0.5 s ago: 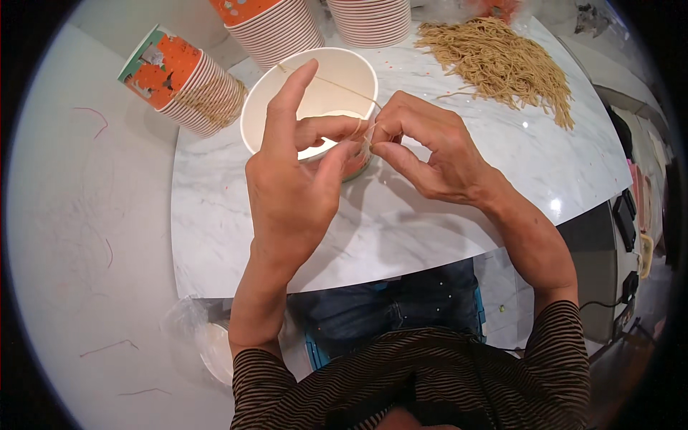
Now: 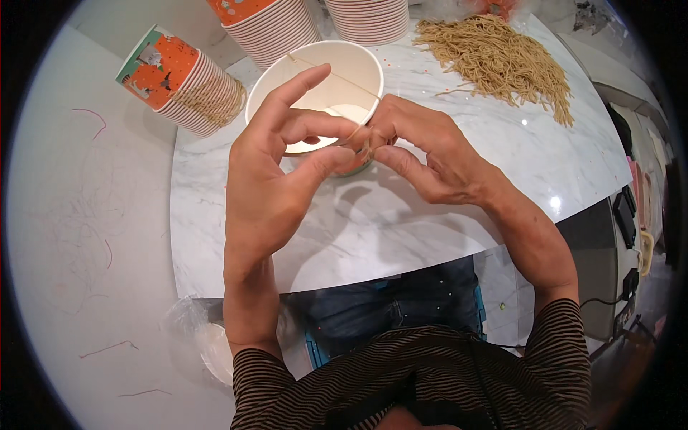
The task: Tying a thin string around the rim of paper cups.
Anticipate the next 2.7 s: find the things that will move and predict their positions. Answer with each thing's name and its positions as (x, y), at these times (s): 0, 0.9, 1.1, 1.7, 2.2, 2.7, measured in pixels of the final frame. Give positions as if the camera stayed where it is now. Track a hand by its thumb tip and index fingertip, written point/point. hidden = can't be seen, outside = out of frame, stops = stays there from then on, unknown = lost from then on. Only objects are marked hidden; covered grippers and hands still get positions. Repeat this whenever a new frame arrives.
left hand: (344, 149)/(325, 75) (354, 148)/(366, 100) (354, 146)/(361, 108) (347, 144)/(358, 134) (346, 150)/(354, 145) (356, 152)/(359, 146)
right hand: (381, 154)/(381, 150) (381, 149)/(384, 145) (379, 145)/(380, 141) (374, 148)/(360, 125) (377, 143)/(365, 129) (380, 146)/(380, 138)

